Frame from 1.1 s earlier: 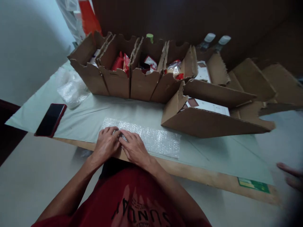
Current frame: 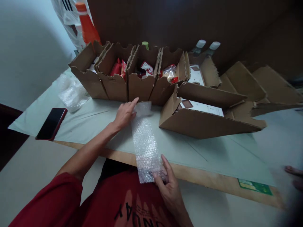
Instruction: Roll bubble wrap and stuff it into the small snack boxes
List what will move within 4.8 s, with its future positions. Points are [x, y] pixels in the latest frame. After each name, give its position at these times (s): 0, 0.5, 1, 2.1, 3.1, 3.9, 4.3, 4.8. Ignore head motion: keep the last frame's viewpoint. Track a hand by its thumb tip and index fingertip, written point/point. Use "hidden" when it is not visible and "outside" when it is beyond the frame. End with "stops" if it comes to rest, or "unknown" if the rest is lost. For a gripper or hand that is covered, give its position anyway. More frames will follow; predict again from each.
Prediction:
bubble wrap strip: [146, 144] [143, 136] [140, 129] [139, 130] [134, 145] [233, 136] [252, 115] [243, 115]
left hand: [133, 112]/[136, 100] [130, 162]/[137, 147] [131, 140]/[132, 126] [131, 137]/[132, 130] [132, 151]/[134, 144] [153, 144]/[154, 132] [150, 137]/[150, 134] [152, 140]/[154, 138]
right hand: [156, 172]/[160, 157] [156, 157]/[148, 152] [150, 153]/[143, 148] [144, 148]/[142, 141] [139, 149]/[136, 145] [239, 142]/[242, 134] [255, 115]/[262, 107] [247, 109]/[244, 114]

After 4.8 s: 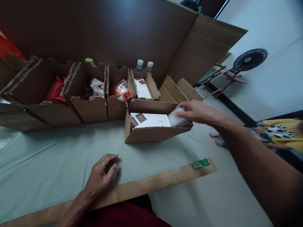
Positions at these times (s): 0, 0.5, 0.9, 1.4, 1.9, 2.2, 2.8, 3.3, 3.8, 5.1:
bubble wrap strip: [177, 118] [172, 120] [176, 122] [179, 127] [151, 124] [140, 140] [174, 150] [197, 134] hidden hidden
cardboard box holding a white carton: [155, 125] [155, 125] [155, 125] [157, 128] [129, 129] [114, 143] [152, 147] [184, 124] [167, 100] [167, 100]
cardboard box holding a white carton: [144, 86] [144, 86] [144, 86] [144, 86] [144, 86] [144, 86] [144, 86] [144, 86] [144, 86] [169, 143]
left hand: [116, 163]/[119, 159] [116, 163]/[119, 159] [119, 161]/[121, 152] [140, 150]/[131, 129] [109, 157]/[99, 135] [91, 170]/[82, 149] [120, 170]/[115, 150] [137, 163]/[140, 150] [137, 168]/[141, 155] [124, 164]/[117, 145]
right hand: [177, 113]/[178, 116] [172, 119]/[172, 120] [189, 113]/[190, 113] [166, 143]/[168, 136] [144, 143]/[146, 133] [135, 165]/[138, 147] unknown

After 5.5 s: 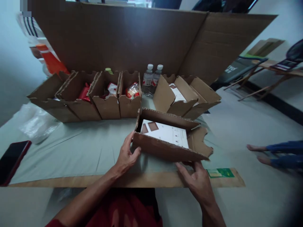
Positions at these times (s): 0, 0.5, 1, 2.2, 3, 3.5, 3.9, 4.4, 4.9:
cardboard box holding a white carton: [168, 139] [131, 115] [127, 116] stops
bubble wrap strip: hidden hidden [33, 112] [112, 159] [135, 153] [128, 153] [130, 153] [127, 160] [96, 164]
left hand: [137, 146]/[135, 133] [102, 133]/[97, 121] [41, 118]/[37, 112] [97, 151]/[96, 140] [94, 162]/[99, 157] [102, 166]/[108, 163] [99, 163]/[104, 161] [88, 160]/[88, 160] [79, 146]/[84, 133]
right hand: [177, 161]/[180, 157] [143, 137]/[148, 129] [142, 153]/[142, 149] [138, 156]/[138, 150] [169, 159]/[169, 149] [121, 168]/[111, 160] [160, 152]/[159, 146] [154, 157]/[158, 152] [107, 192]/[114, 188]

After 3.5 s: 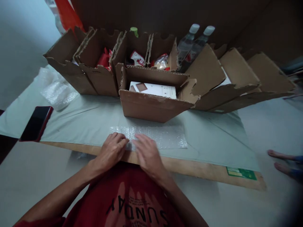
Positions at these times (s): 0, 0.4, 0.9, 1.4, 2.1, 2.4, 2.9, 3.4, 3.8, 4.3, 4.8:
bubble wrap strip: [149, 137] [149, 137] [147, 143] [116, 141] [113, 127] [111, 124] [109, 126] [112, 129] [112, 131] [113, 148] [116, 154]
left hand: [121, 144]/[126, 143] [118, 141]/[122, 139] [108, 136]/[108, 136] [100, 121]/[104, 109] [104, 144]/[107, 140] [103, 139]/[101, 128] [103, 138]/[104, 130] [104, 135]/[105, 128] [94, 141]/[96, 134] [107, 154]/[112, 148] [114, 153]/[116, 147]
right hand: [141, 150]/[132, 141] [183, 142]/[181, 136] [176, 146]/[180, 142] [127, 168]/[132, 165] [139, 155]/[138, 149] [124, 146]/[115, 142] [120, 139]/[115, 133] [118, 140]/[114, 134] [116, 136]/[111, 132] [116, 151]/[113, 147] [118, 151]/[118, 140]

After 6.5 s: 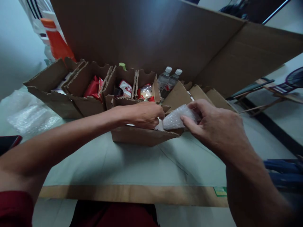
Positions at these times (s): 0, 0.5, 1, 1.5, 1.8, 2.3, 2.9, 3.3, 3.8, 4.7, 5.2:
cardboard box holding a white carton: [144, 129] [144, 129] [144, 129] [144, 129] [144, 129] [131, 144] [160, 151] [173, 151] [184, 138] [174, 106] [169, 100]
bubble wrap strip: [179, 118] [175, 119] [160, 124] [162, 127] [164, 127] [157, 148] [181, 159] [192, 161] [188, 155] hidden hidden
right hand: [184, 116]/[188, 109] [182, 115]/[183, 110] [163, 123]/[165, 123] [166, 120]/[167, 127] [188, 139]/[185, 133] [148, 164]/[150, 154] [185, 187]/[192, 155] [188, 178]/[203, 148] [186, 165]/[194, 160] [172, 137]/[177, 125] [150, 117]/[150, 102]

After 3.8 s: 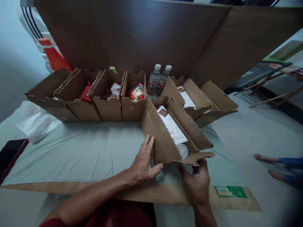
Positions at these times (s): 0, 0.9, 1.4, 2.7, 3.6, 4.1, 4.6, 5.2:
cardboard box holding a white carton: [173, 132] [163, 103] [162, 90] stops
cardboard box holding a clear and red snack packet: [134, 96] [134, 96] [134, 96] [171, 131] [157, 127] stops
square bubble wrap sheet: [38, 126] [38, 126] [38, 126] [38, 126] [38, 126] [29, 127] [98, 156] [101, 161]
left hand: [161, 168]/[153, 138] [145, 121]/[146, 117] [123, 152]/[127, 150] [141, 154]/[138, 132] [51, 145]/[54, 138] [29, 136]/[29, 138] [79, 180]/[84, 173] [69, 192]/[75, 187]
right hand: [177, 161]/[188, 155] [163, 133]/[167, 120] [137, 114]/[136, 100] [183, 145]/[188, 141] [122, 185]/[118, 174] [108, 177]/[105, 169] [123, 160]/[128, 148] [132, 163]/[125, 164]

